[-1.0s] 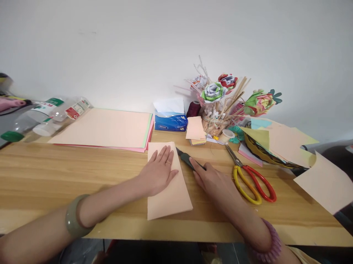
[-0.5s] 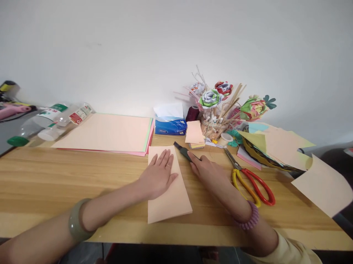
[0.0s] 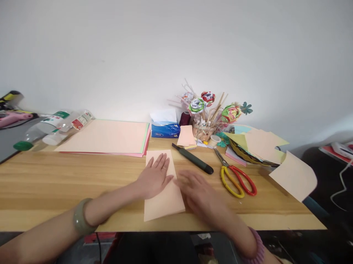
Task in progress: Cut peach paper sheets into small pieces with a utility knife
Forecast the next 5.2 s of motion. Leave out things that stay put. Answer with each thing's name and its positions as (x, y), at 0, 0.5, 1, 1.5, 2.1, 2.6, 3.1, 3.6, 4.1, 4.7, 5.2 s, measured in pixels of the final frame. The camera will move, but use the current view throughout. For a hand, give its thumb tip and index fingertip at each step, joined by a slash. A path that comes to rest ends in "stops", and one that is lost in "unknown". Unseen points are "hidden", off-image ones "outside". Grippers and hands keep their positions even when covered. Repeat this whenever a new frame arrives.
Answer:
peach paper strip: hidden hidden (158, 207) (164, 246) (170, 220) (173, 221) (177, 192) (170, 198) stops
peach paper strip: (162, 184) (159, 207) (158, 201) (165, 208) (92, 152) (114, 151) (115, 155) stops
left hand: (173, 176)/(169, 161) (146, 204)/(157, 207) (148, 211)/(138, 228) (138, 216)/(153, 208) (70, 159)/(77, 142) (86, 159)/(104, 147) (146, 210)/(162, 203) (144, 219)/(158, 211) (148, 215)/(157, 209) (147, 217)/(155, 209) (140, 208)/(154, 199)
right hand: (189, 190)/(174, 179) (186, 220)/(175, 227) (175, 206)/(173, 209) (171, 243)/(174, 242) (191, 247)/(178, 230) (197, 233)/(172, 215) (184, 194)/(186, 203) (184, 200)/(176, 187) (185, 203)/(176, 197) stops

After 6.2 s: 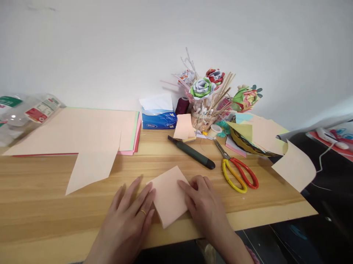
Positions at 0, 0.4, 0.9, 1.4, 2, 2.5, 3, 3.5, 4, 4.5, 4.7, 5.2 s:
dark green utility knife: (192, 153) (192, 153) (192, 153) (192, 153) (192, 153) (192, 153) (190, 152) (207, 174) outside outside stops
peach paper strip: (170, 196) (170, 195) (171, 194) (171, 194) (167, 193) (166, 193) (167, 209) (164, 204) (165, 210) (166, 209) (167, 208) hidden
left hand: (149, 207)/(157, 191) (150, 206)/(157, 191) (150, 205)/(158, 191) (169, 259)/(174, 227) (168, 245)/(175, 218) (153, 248)/(168, 225) (158, 226)/(174, 213) (171, 211)/(178, 190) (177, 210)/(185, 192) (179, 219)/(187, 193) (180, 221)/(188, 193) unknown
right hand: (190, 191)/(180, 183) (160, 232)/(166, 190) (177, 248)/(182, 185) (182, 255)/(183, 185) (176, 257)/(176, 192) (192, 228)/(187, 192) (197, 169)/(194, 155) (218, 193)/(215, 179) outside outside outside outside

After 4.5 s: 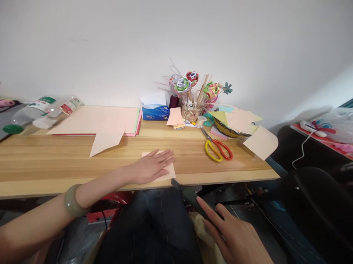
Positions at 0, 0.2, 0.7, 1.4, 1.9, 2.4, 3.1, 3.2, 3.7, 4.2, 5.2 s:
dark green utility knife: (197, 203) (198, 203) (197, 202) (197, 199) (193, 190) (189, 178) (187, 173) (187, 172) (185, 165) (183, 157) (191, 146)
peach paper strip: (160, 167) (160, 167) hidden hidden (160, 165) (158, 160) (160, 161) (159, 161) (159, 160) (160, 160) (162, 164)
right hand: (209, 221)/(198, 198) (208, 220)/(198, 198) (207, 217)/(198, 196) (204, 212)/(197, 191) (199, 198)/(192, 181) (196, 187)/(189, 173) (194, 183)/(187, 167) (194, 181)/(187, 167) (191, 172)/(186, 161) (189, 164)/(184, 153) (174, 159)/(173, 161)

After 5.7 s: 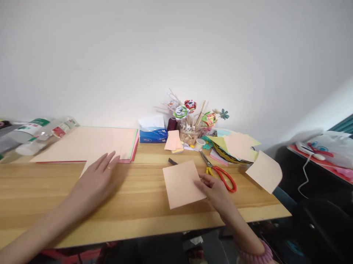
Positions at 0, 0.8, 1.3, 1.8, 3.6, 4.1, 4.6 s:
peach paper strip: (184, 184) (153, 163) stops
peach paper strip: (101, 155) (132, 206) (147, 213) (149, 220) (147, 207) (144, 202) (144, 203)
left hand: (119, 177)/(120, 160) (115, 239)/(137, 221) (122, 234)/(142, 220) (122, 232)/(139, 218) (131, 208)/(137, 202) (128, 209)/(132, 203) (124, 209)/(131, 201)
right hand: (193, 179)/(188, 176) (151, 227)/(136, 208) (164, 226)/(157, 217) (173, 225)/(163, 217) (169, 211)/(156, 204) unknown

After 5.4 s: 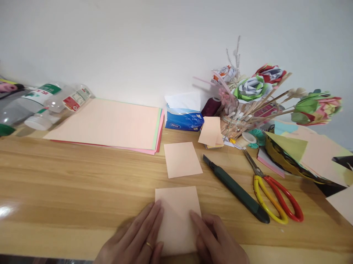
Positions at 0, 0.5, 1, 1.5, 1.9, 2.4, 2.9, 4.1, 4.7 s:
peach paper strip: (178, 220) (178, 220) (177, 221) (176, 221) (176, 221) (177, 213) (180, 212) (177, 213) (177, 214)
left hand: (156, 235)/(162, 213) (155, 233)/(162, 212) (153, 236)/(160, 215) (152, 236)/(160, 214) (151, 237)/(159, 214) (157, 231)/(162, 207) (166, 221)/(175, 208) (150, 238)/(179, 241) (139, 246)/(168, 254)
right hand: (206, 235)/(188, 213) (206, 234)/(189, 213) (205, 234)/(190, 214) (203, 234)/(189, 213) (204, 234)/(190, 213) (205, 223)/(192, 205) (179, 239)/(180, 209) outside/(193, 228) outside/(185, 232)

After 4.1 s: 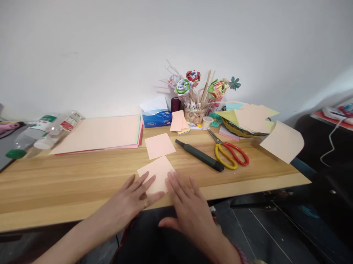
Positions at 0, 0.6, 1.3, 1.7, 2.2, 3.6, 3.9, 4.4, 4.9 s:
dark green utility knife: (201, 155) (201, 155) (197, 153) (195, 158) (189, 198) (181, 212) (181, 212) (179, 212) (176, 195)
peach paper strip: (158, 177) (158, 178) (133, 185) (130, 186) (132, 185) (136, 187) (136, 186) (137, 186) (136, 179)
left hand: (142, 200)/(162, 194) (135, 206)/(153, 201) (128, 219)/(148, 203) (144, 200)/(152, 185) (136, 192)/(149, 190) (148, 189)/(154, 166) (147, 189)/(154, 167) (148, 189)/(154, 166) (146, 181)/(151, 159)
right hand: (159, 224)/(168, 180) (157, 231)/(163, 185) (194, 168)/(200, 153) (196, 165)/(196, 155) (203, 212)/(187, 196) (213, 238)/(181, 211) (211, 234)/(179, 208) (205, 233)/(176, 206) (198, 208)/(173, 190)

